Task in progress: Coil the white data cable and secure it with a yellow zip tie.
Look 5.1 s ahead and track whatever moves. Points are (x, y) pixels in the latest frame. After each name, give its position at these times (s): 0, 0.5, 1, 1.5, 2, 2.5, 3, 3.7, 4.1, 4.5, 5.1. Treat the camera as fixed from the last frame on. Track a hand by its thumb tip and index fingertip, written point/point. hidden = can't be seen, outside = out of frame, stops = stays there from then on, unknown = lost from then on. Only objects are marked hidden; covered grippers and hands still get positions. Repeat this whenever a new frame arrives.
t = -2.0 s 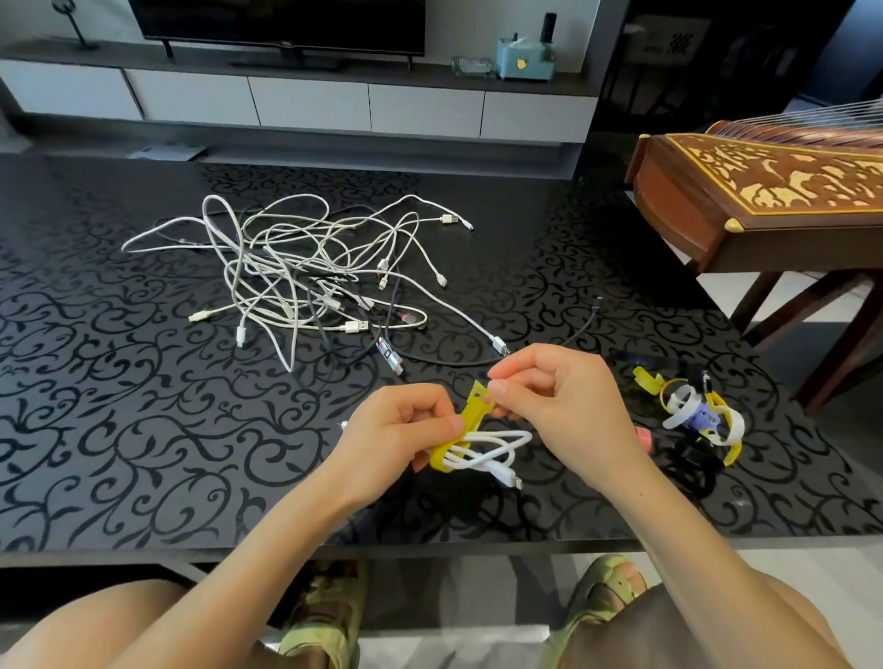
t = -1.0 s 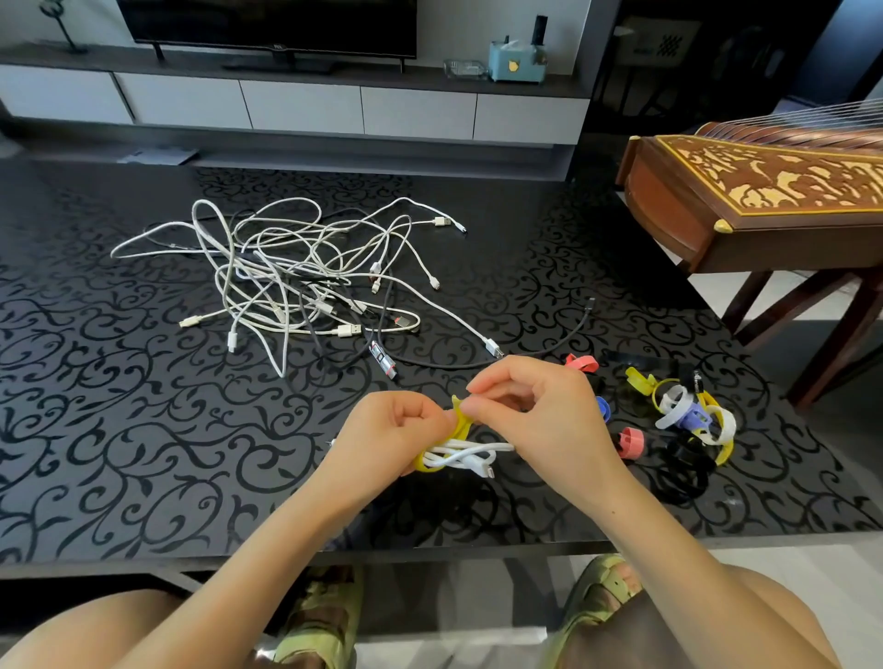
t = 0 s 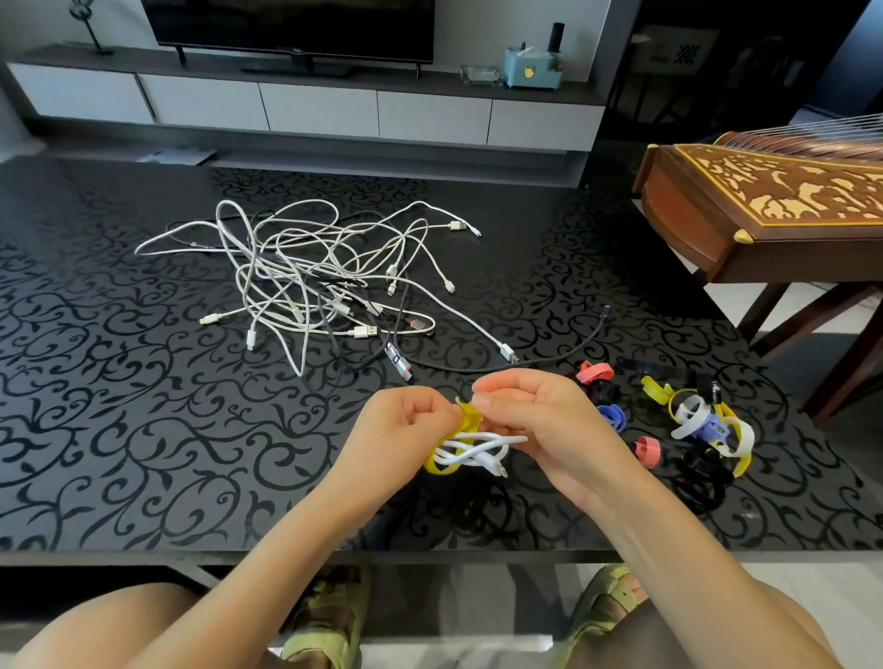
white data cable: (462, 448) (468, 454) (501, 429) (432, 384) (441, 386) (454, 392) (470, 409) (493, 393) (496, 339) (497, 328) (474, 391)
yellow cable tie: (461, 425) (461, 437) (499, 413) (443, 382) (455, 382) (465, 383) (470, 395) (491, 366) (487, 355) (481, 353) (521, 374)
yellow cable tie: hidden hidden hidden (404, 461) (410, 447) (428, 448) (475, 466) (496, 438) (479, 425) hidden hidden
left hand: (453, 412)/(443, 442) (468, 405)/(446, 448) (480, 420)/(471, 443) (439, 369)/(431, 395) (446, 366)/(477, 389) (469, 375)/(460, 384) (473, 374)/(491, 383) (481, 365)/(488, 380) (486, 360)/(482, 369) (460, 341)/(466, 366) (510, 386)/(499, 391)
right hand: (469, 402)/(466, 391) (469, 413)/(461, 400) (532, 349)/(566, 336) (476, 412)/(462, 391) (477, 379)/(439, 383) (475, 383)/(458, 389) (481, 381)/(487, 401) (516, 358)/(513, 372) (513, 355)/(512, 372) (491, 368)/(473, 391) (505, 353)/(484, 378)

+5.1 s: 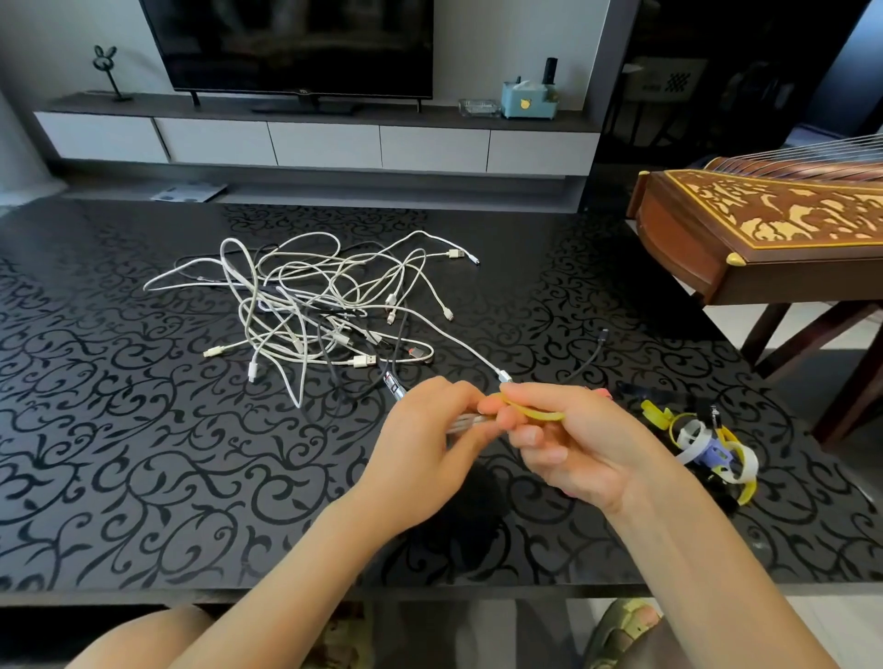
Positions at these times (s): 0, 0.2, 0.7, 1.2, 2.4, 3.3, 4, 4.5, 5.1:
white data cable: (466, 422) (495, 393) (483, 372) (482, 379) (477, 383) (483, 355) (493, 382) (501, 396) (491, 396)
yellow cable tie: (513, 404) (471, 378) (471, 378) (467, 387) (458, 375) (464, 362) (515, 354) (518, 364) (510, 365)
yellow cable tie: hidden hidden (436, 445) (434, 434) (417, 432) (439, 425) (473, 411) (490, 422) (485, 424)
left hand: (502, 417)/(492, 422) (483, 384)/(468, 411) (480, 385)/(455, 403) (458, 367)/(448, 397) (453, 379)/(433, 397) (450, 359)/(441, 380) (443, 361)/(466, 369) (491, 427)/(516, 426) (483, 411)/(500, 440)
right hand: (497, 383)/(476, 409) (581, 319)/(537, 344) (485, 376)/(471, 372) (464, 400)/(450, 418) (571, 370)/(541, 341) (474, 379)/(451, 379) (512, 359)/(491, 369) (516, 366)/(497, 375) (511, 368)/(482, 370)

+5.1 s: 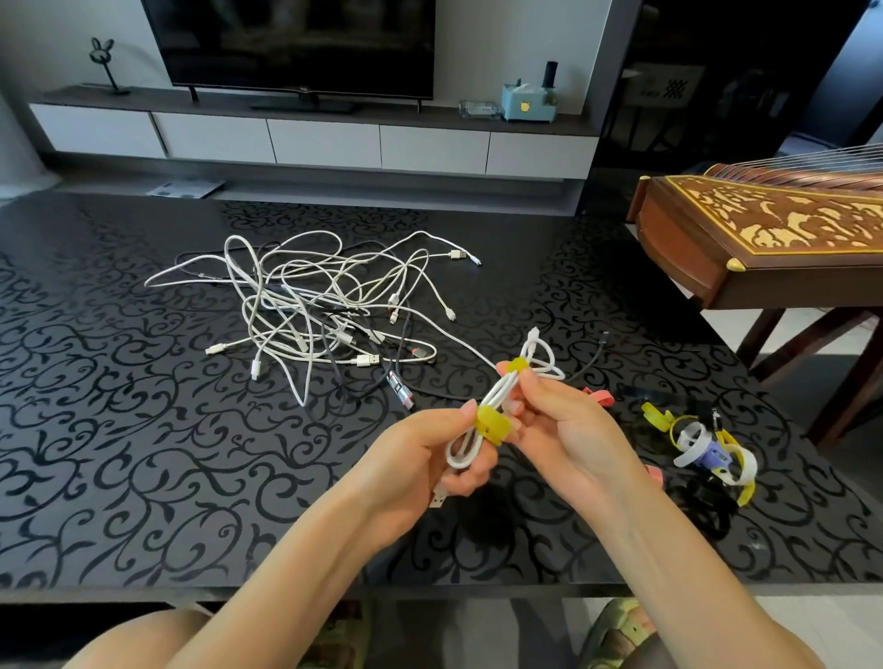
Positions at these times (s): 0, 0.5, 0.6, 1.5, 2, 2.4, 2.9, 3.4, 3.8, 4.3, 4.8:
white data cable: (498, 396) (484, 379) (479, 370) (461, 356) (465, 420) (488, 448) (536, 450) (481, 381) (468, 426) (532, 478) (471, 395)
yellow cable tie: (517, 366) (504, 368) (507, 355) (493, 341) (513, 387) (529, 423) (548, 467) (517, 359) (524, 415) (533, 491) (503, 402)
yellow cable tie: (493, 423) (471, 407) (469, 399) (453, 391) (481, 420) (503, 430) (517, 447) (469, 393) (480, 423) (487, 460) (439, 395)
left hand: (492, 411)/(508, 439) (468, 376)/(445, 438) (459, 363)/(434, 424) (449, 370)/(448, 391) (478, 422)/(472, 441) (498, 446)/(483, 461) (469, 458)/(499, 431) (462, 397)/(465, 422) (484, 428)/(481, 456) (486, 471)/(480, 465) (449, 394)/(429, 418)
right hand: (518, 369)/(489, 370) (471, 413)/(466, 412) (491, 409)/(489, 418) (493, 422)/(487, 433) (485, 396)/(486, 405) (485, 384)/(493, 402) (493, 420)/(488, 431) (494, 407)/(490, 374) (483, 409)/(484, 419) (478, 463)/(497, 468) (523, 457)/(521, 330)

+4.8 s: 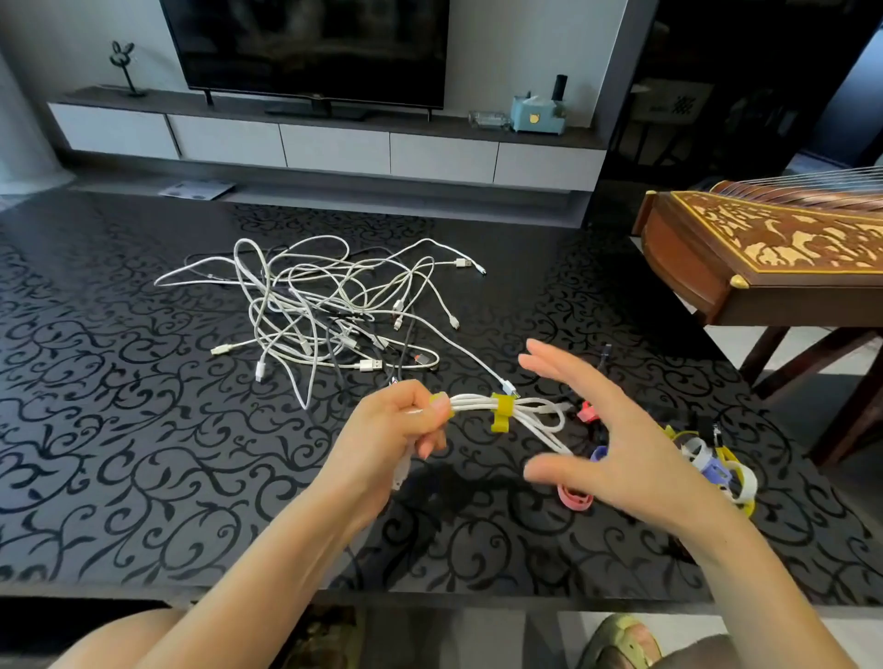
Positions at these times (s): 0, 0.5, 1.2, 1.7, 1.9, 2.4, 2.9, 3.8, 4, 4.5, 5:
white data cable: (472, 403) (472, 460) (527, 456) (431, 407) (524, 458) (458, 451) (474, 450) (477, 443) (483, 430) (490, 426) (680, 350)
yellow cable tie: (504, 411) (502, 447) (507, 445) (518, 485) (503, 463) (486, 450) (503, 455) (507, 434) (517, 423) (523, 421) (667, 337)
yellow cable tie: (440, 401) (444, 487) hidden hidden hidden (427, 447) (446, 446) (456, 466) (460, 446) (468, 442) (604, 414)
left hand: (451, 401)/(430, 424) (480, 413)/(499, 478) (505, 451)/(505, 468) (491, 454)/(498, 465) (492, 459)/(496, 443) (457, 441)/(449, 427) (472, 451)/(445, 465) (461, 466)/(448, 470) (470, 426)/(489, 442) (468, 430)/(489, 438) (417, 354)/(438, 369)
right hand: (522, 466)/(524, 340) (492, 443)/(480, 433) (499, 444)/(496, 434) (506, 487)/(503, 502) (485, 467)/(495, 474) (497, 439)/(500, 446) (486, 460)/(512, 466) (516, 405)/(516, 408) (524, 400)/(525, 401) (519, 412)/(520, 410) (681, 363)/(716, 383)

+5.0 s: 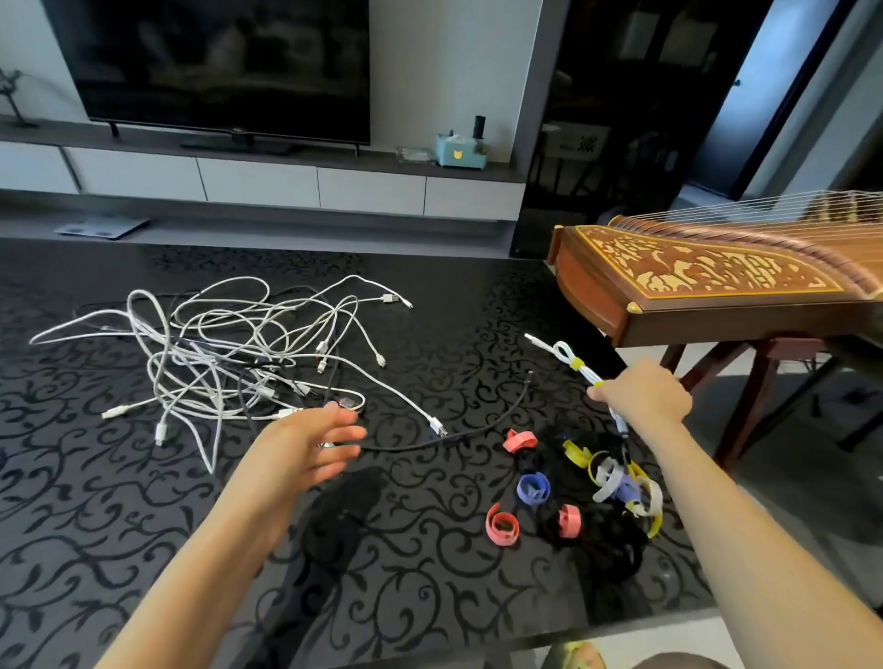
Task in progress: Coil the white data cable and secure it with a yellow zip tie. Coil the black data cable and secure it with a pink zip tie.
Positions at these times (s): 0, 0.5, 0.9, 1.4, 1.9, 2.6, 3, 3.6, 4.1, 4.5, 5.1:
white data cable: (589, 375) (594, 404) (607, 411) stops
yellow cable tie: (577, 364) (580, 392) stops
yellow cable tie: (521, 446) (605, 416) stops
black data cable: (407, 447) (407, 447) (407, 447) (341, 400) outside hidden hidden outside outside (191, 22) (2, 210)
left hand: (334, 404)/(357, 417) (356, 434)/(371, 438) (342, 445)/(356, 447) (266, 448)/(279, 447) (138, 75)/(263, 159) unknown
right hand: (592, 387)/(621, 403) (598, 390)/(623, 414) (459, 431)/(456, 400) (393, 373)/(393, 366) outside (259, 157)/(271, 188) (262, 269)/(268, 299) unknown

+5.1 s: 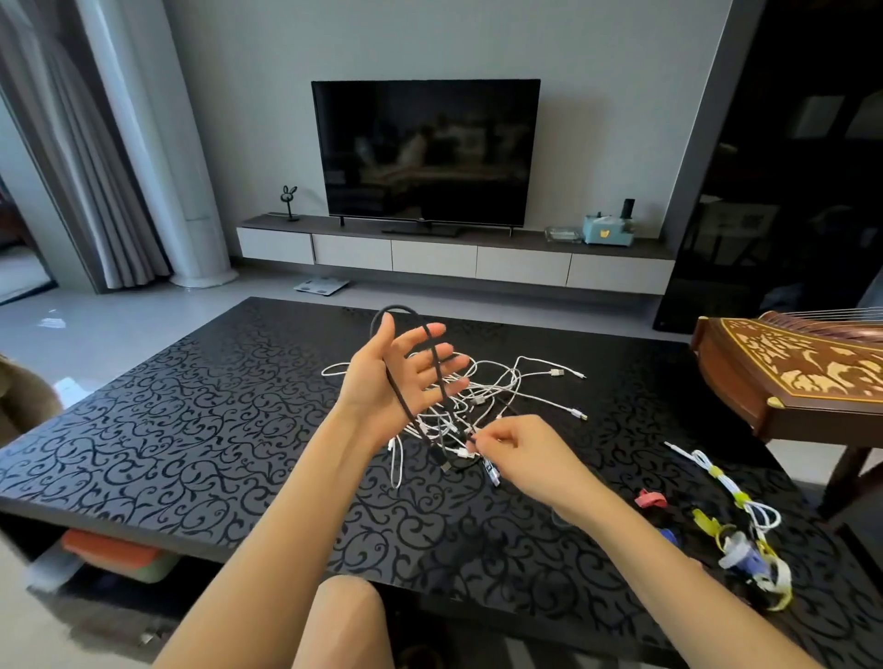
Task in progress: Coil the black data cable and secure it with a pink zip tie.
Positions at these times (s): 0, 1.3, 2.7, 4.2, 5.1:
black data cable: (421, 331) (469, 350) (422, 321) (330, 243) (354, 308)
left hand: (392, 314)/(446, 334) (495, 365)/(498, 373) (420, 280)/(466, 336) (286, 143)/(314, 168) (386, 248)/(371, 270)
right hand: (477, 433)/(468, 457) (463, 307)/(469, 317) (440, 272)/(435, 287) (490, 442)/(486, 461) (494, 243)/(471, 240)

